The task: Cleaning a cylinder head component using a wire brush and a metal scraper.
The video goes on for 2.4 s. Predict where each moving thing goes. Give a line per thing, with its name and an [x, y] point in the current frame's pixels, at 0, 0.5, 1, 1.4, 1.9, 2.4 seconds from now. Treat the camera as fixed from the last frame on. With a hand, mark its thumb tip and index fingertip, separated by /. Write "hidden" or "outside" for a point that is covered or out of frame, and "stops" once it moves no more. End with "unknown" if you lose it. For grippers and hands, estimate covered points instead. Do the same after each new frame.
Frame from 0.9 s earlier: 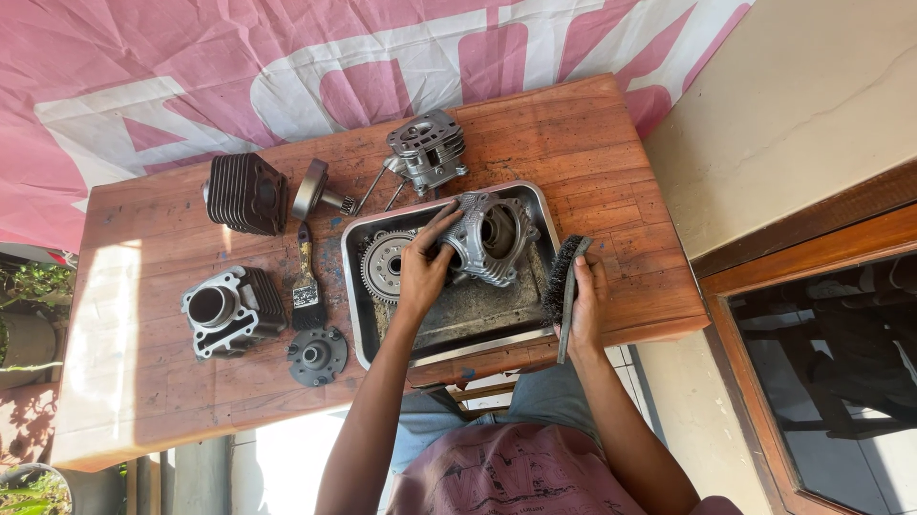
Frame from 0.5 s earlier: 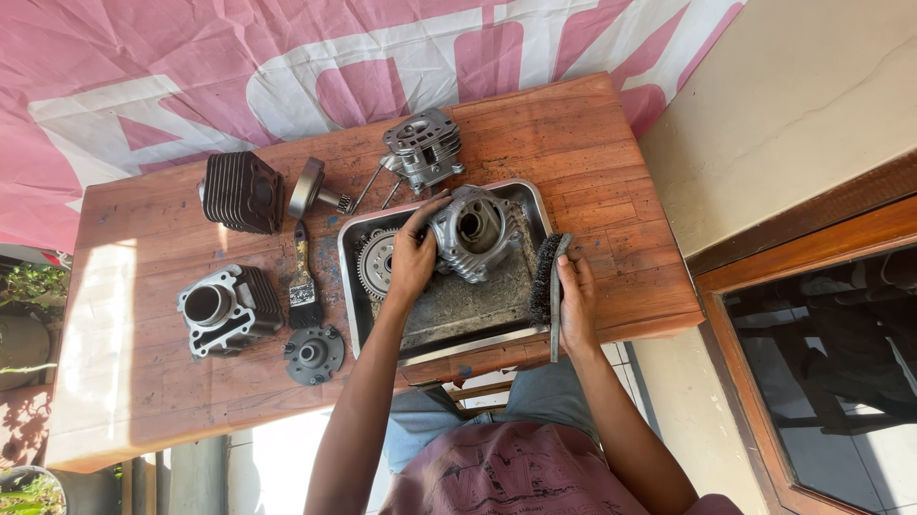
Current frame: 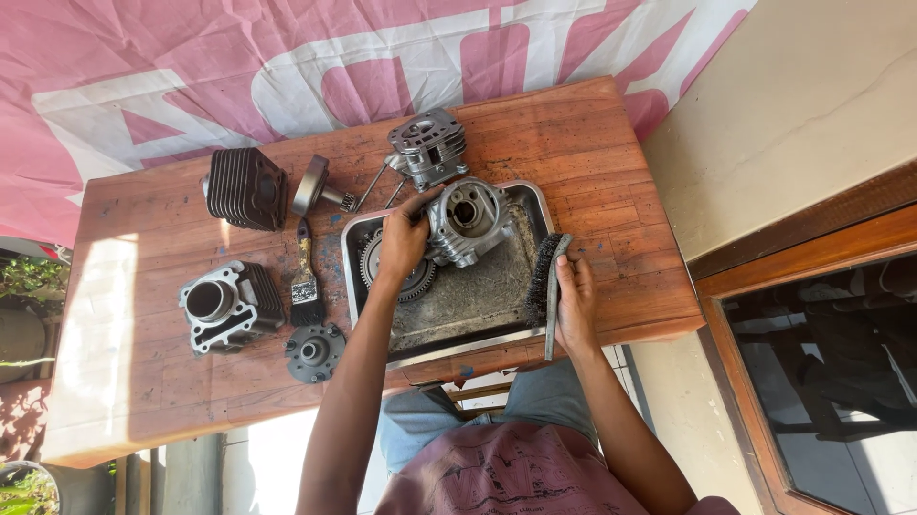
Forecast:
silver aluminum cylinder head with round bore: [467, 222] [475, 225] [491, 235] [490, 234] [496, 241] [491, 257]
black-bristled scrub brush: [547, 288] [545, 289] [556, 288] [554, 288] [572, 287] [572, 286]
left hand: [427, 220]/[444, 192] [437, 219]/[450, 200] [455, 261]/[457, 218] [526, 281]/[445, 223] [500, 290]/[459, 218] [457, 263]/[462, 206]
right hand: [557, 258]/[550, 255] [558, 258]/[550, 256] [567, 257]/[562, 253] [567, 259]/[560, 255] [586, 259]/[579, 264] [587, 257]/[580, 259]

